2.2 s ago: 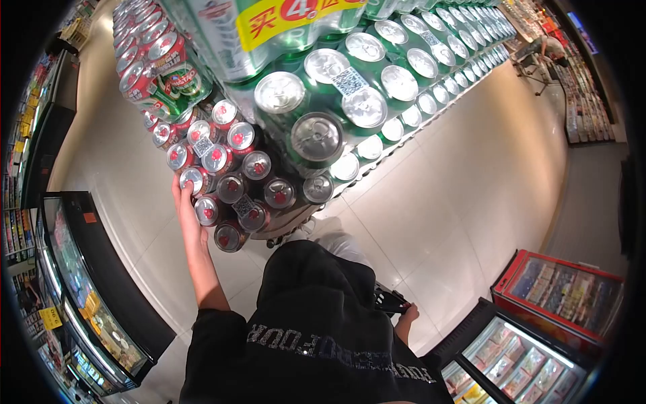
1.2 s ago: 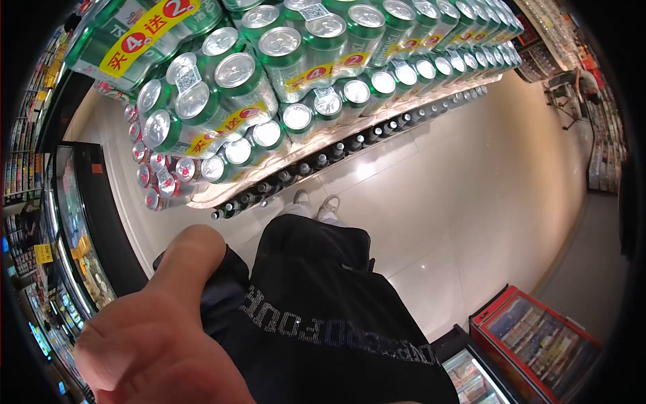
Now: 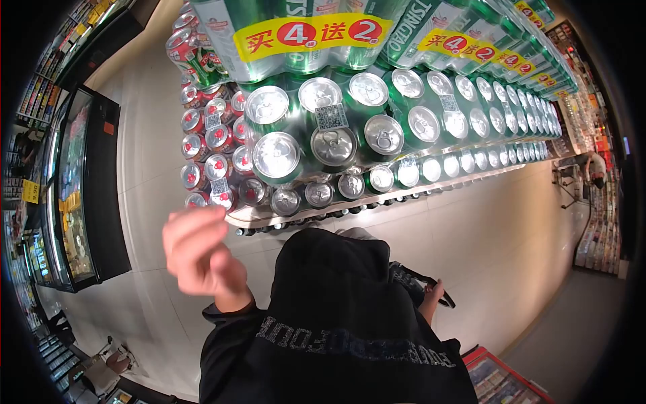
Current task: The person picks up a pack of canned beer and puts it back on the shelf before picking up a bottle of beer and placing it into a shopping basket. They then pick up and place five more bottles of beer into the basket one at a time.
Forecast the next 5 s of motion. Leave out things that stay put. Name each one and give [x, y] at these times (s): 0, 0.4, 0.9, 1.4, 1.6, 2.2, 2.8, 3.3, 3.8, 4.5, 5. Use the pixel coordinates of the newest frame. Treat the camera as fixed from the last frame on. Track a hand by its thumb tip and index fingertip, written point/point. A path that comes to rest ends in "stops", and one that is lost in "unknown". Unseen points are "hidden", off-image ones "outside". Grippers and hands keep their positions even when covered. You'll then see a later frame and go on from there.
dark gray shopping basket: [412, 283] [423, 274] [426, 262] [413, 270] [413, 270] [413, 270] [413, 270] [436, 267] [440, 272] [462, 273] [479, 265]
left hand: [230, 258]/[211, 216] [301, 180]/[248, 141] [294, 182]/[235, 159] [303, 175]/[247, 155] [313, 179]/[250, 152] [305, 172]/[249, 147] [266, 217]/[232, 170] [575, 347]/[568, 349] [572, 341]/[576, 319] [511, 224]/[504, 216] [514, 204]/[504, 200]
right hand: [440, 278]/[434, 283] [444, 264]/[439, 270] [462, 255]/[454, 262] [452, 188]/[456, 177] [401, 165]/[423, 120] [368, 148]/[401, 114] [474, 207]/[480, 201] [464, 247]/[464, 252] [470, 255]/[468, 254] [474, 262]/[475, 265] [494, 265]/[494, 269]

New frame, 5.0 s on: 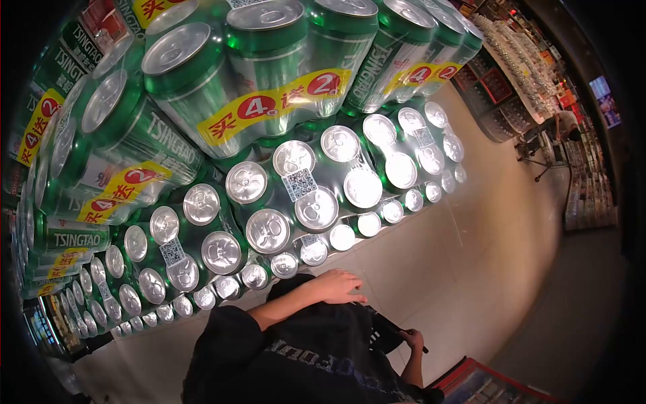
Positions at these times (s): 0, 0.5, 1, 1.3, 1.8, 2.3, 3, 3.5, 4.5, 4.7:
dark gray shopping basket: [384, 331] [416, 313] [443, 285] hidden hidden hidden [456, 251] [455, 251] [503, 293] [503, 293]
left hand: [364, 300]/[356, 288] [359, 268]/[351, 267] [354, 254]/[347, 256] [358, 247]/[355, 246] [378, 246]/[374, 250] [383, 273]/[375, 276] [347, 304]/[345, 303] [368, 310]/[370, 302] [456, 220]/[455, 202] [441, 187]/[438, 156]
right hand: [400, 333]/[406, 333] [431, 307]/[432, 308] [440, 281]/[442, 282] [455, 260]/[457, 262] [494, 228]/[490, 228] [477, 217]/[477, 219] [459, 246]/[456, 244] [471, 253]/[475, 251] [485, 157]/[483, 138] [439, 133]/[443, 107]

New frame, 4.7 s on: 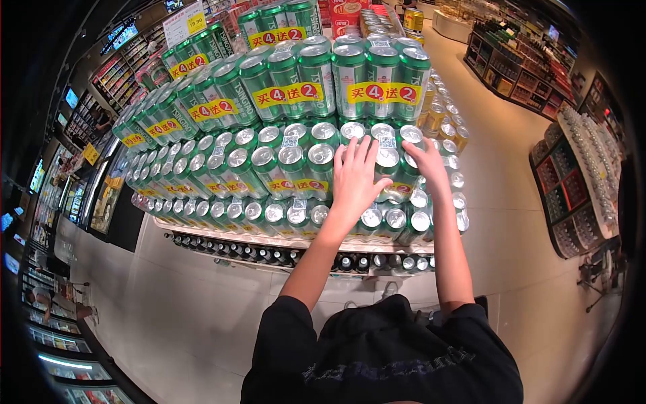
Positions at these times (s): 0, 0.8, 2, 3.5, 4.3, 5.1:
six-pack of green beer cans: [382, 164] [385, 198] [382, 158] stops
left hand: [388, 179]/[375, 143] [380, 232]/[374, 220] [379, 184]/[378, 151] [372, 178]/[367, 161] [309, 120]/[292, 109] [325, 133]/[306, 125]
right hand: [406, 145]/[429, 135] [412, 216]/[437, 182] [415, 150]/[421, 140] [425, 145]/[422, 136] stops

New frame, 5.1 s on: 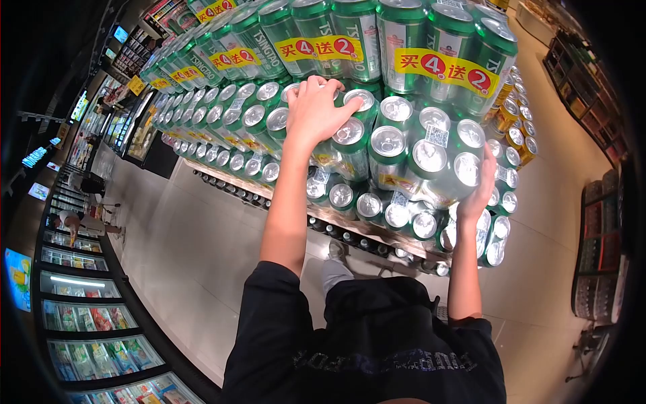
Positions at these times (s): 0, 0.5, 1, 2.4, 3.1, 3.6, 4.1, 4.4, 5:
dark gray shopping basket: [443, 307] [443, 307] [443, 307] [443, 307] [443, 307] [443, 307] [437, 339] [400, 340] [385, 353]
six-pack of green beer cans: [323, 126] [317, 128] [313, 148] [326, 120] [324, 134] stops
left hand: [359, 104]/[339, 89] [347, 99]/[333, 92] [331, 134]/[319, 110] [346, 93]/[304, 68] [345, 97]/[313, 79] [348, 95]/[325, 83] [349, 99]/[319, 79] [340, 103]/[319, 83] [296, 299]/[298, 302]
right hand: [489, 161]/[483, 142] [490, 162]/[481, 142] [491, 165]/[483, 144] [491, 167]/[483, 149] [494, 199]/[487, 190] [527, 302]/[521, 306] [423, 339]/[426, 343] [412, 347]/[413, 353] [383, 359]/[381, 368]

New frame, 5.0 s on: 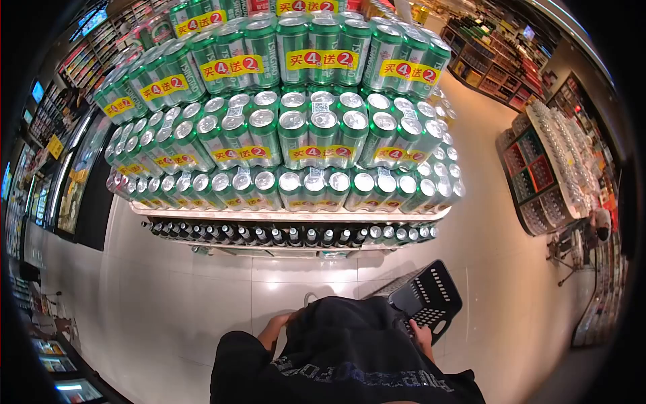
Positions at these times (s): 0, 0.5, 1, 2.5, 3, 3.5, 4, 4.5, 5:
dark gray shopping basket: [422, 301] [427, 304] [412, 321] [385, 323] [384, 324] [348, 324] [313, 321] [299, 311] [290, 311]
left hand: [305, 313]/[305, 317] [286, 343]/[283, 340] [269, 340]/[266, 341] [284, 312]/[282, 311] [305, 336]/[306, 334] [290, 344]/[295, 342] [269, 335]/[281, 336] [241, 303]/[244, 315] [226, 313]/[221, 316]
right hand: [412, 322]/[413, 332] [403, 300]/[404, 308] [398, 329]/[398, 333] [347, 328]/[349, 326] [346, 322]/[348, 320] [295, 319]/[300, 321] [266, 327]/[279, 327] [289, 333]/[294, 331] [361, 297]/[367, 294]

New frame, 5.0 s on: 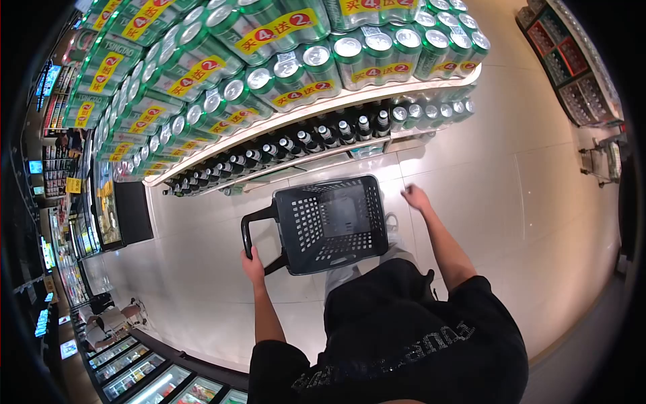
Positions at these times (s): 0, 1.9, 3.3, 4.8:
dark gray shopping basket: [330, 224] [313, 227] stops
green glass beer bottle: hidden [342, 261] [248, 295] [219, 325]
left hand: [255, 246]/[252, 251] [327, 305]/[295, 278] [251, 317]/[249, 290] [212, 325]/[235, 315]
right hand: [400, 193]/[407, 189] [354, 257]/[377, 242] [240, 281]/[237, 272] [215, 327]/[212, 305]

